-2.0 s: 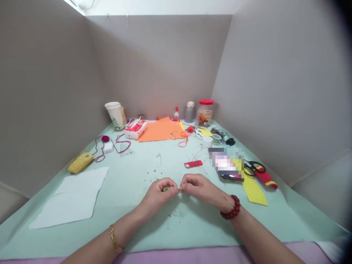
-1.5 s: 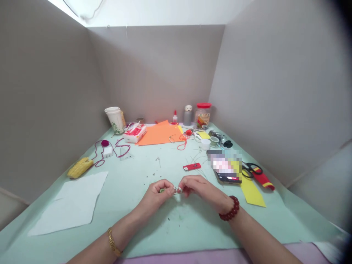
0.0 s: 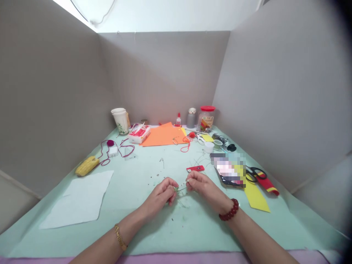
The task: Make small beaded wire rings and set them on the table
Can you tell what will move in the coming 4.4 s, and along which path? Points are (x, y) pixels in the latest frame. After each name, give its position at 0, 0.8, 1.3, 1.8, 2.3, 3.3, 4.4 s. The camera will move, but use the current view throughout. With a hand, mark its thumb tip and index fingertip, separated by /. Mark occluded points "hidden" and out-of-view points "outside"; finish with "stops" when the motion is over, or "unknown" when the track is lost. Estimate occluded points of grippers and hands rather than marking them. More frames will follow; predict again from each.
green beaded cord loop: (181, 186) (179, 191) (180, 193) (181, 193) (181, 194) (183, 174) (182, 175)
left hand: (175, 188)/(177, 189) (179, 194)/(177, 191) (177, 190)/(177, 195) (180, 192)/(176, 194) (181, 195)/(179, 194) (176, 179)/(175, 177) (183, 183)/(179, 184)
right hand: (188, 179)/(189, 182) (182, 187)/(185, 193) (183, 189)/(186, 194) (185, 191)/(187, 195) (185, 191)/(186, 197) (195, 170)/(196, 172) (181, 190)/(181, 200)

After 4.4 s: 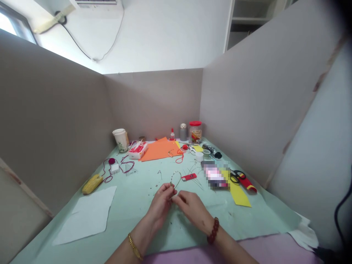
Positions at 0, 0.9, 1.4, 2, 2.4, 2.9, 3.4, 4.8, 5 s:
green beaded cord loop: (175, 181) (184, 192) (184, 192) (182, 191) (181, 189) (173, 178) (167, 173) stops
left hand: (176, 187)/(173, 189) (182, 193)/(180, 200) (183, 194)/(181, 200) (181, 194)/(180, 197) (176, 188)/(176, 188) (170, 175)/(169, 177) (168, 178)/(165, 176) (167, 182)/(164, 181) (169, 182)/(165, 181)
right hand: (175, 194)/(177, 203) (183, 187)/(188, 193) (182, 186)/(188, 192) (182, 184)/(186, 190) (182, 184)/(184, 188) (175, 173)/(175, 173) (168, 177)/(167, 177) (169, 183)/(168, 183) (169, 183)/(167, 182)

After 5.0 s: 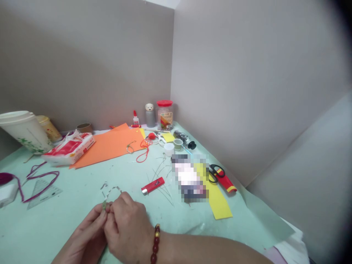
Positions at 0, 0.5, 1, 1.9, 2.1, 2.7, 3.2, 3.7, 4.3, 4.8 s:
green beaded cord loop: (112, 197) (112, 196) (104, 208) (110, 227) (112, 227) (97, 215) (79, 233) (64, 250) (74, 228) (86, 230)
left hand: (109, 214)/(108, 208) (110, 212)/(109, 207) (112, 211)/(110, 220) (108, 213)/(104, 225) (110, 215)/(106, 225) (91, 211)/(88, 216) (65, 226)/(70, 224) (38, 251)/(45, 250) (63, 230)/(65, 239) (74, 225)/(73, 231)
right hand: (109, 219)/(108, 215) (110, 219)/(108, 219) (109, 209)/(103, 210) (109, 211)/(116, 215) (110, 212)/(119, 216) (102, 201)/(114, 208) (83, 228)/(100, 219) (72, 236)/(90, 224) (61, 260)/(76, 251) (107, 220)/(99, 235)

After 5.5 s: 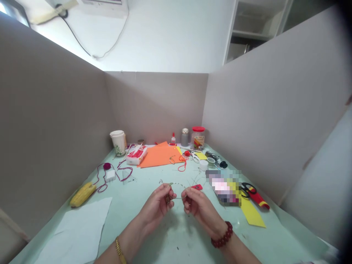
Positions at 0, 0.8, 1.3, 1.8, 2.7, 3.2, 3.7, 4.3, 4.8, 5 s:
green beaded cord loop: (177, 191) (179, 190) (179, 194) (182, 200) (175, 187) stops
left hand: (171, 186)/(170, 190) (172, 188)/(173, 193) (172, 191)/(173, 196) (179, 198)/(177, 200) (171, 188)/(169, 191) (168, 188)/(168, 189) (167, 187)/(167, 191) (168, 187)/(166, 193) stops
right hand: (187, 188)/(183, 197) (189, 189)/(186, 190) (186, 190)/(181, 190) (184, 192)/(186, 201) (169, 199)/(168, 208) (168, 210)/(165, 215) (169, 209)/(168, 215) (174, 199)/(172, 202) (168, 208)/(170, 210) (167, 208)/(170, 213)

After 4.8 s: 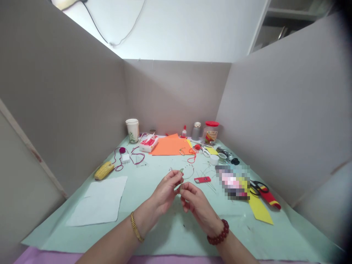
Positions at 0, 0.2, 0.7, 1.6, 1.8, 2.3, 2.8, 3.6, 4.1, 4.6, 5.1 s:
right hand: (180, 190)/(181, 193) (179, 190)/(181, 195) (180, 192)/(183, 193) (185, 189)/(185, 188) (193, 182)/(192, 184) (181, 192)/(181, 196) (182, 191)/(183, 196) (180, 193)/(181, 196) (183, 196)/(186, 199) (180, 193)/(181, 197) (178, 192)/(179, 197)

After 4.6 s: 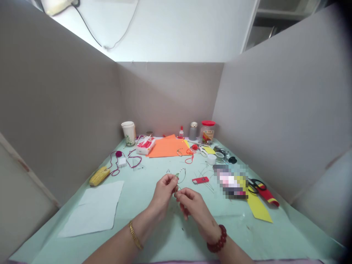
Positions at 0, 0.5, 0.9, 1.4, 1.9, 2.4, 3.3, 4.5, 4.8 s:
green beaded cord loop: (180, 177) (179, 176) (180, 177) (179, 177) (180, 178) (181, 178) (175, 207) (144, 185) (145, 185)
left hand: (180, 178)/(177, 184) (179, 176)/(176, 183) (179, 178)/(177, 184) (178, 177)/(177, 183) (179, 178)/(177, 184) (179, 179)/(176, 185) (174, 200)/(173, 206) (137, 184)/(136, 188) (136, 180)/(134, 179)
right hand: (177, 196)/(178, 201) (175, 196)/(177, 201) (178, 197)/(179, 203) (179, 199)/(178, 202) (178, 197)/(182, 200) (181, 192)/(184, 197) (178, 197)/(178, 203) (146, 185)/(146, 184) (197, 182)/(193, 180)

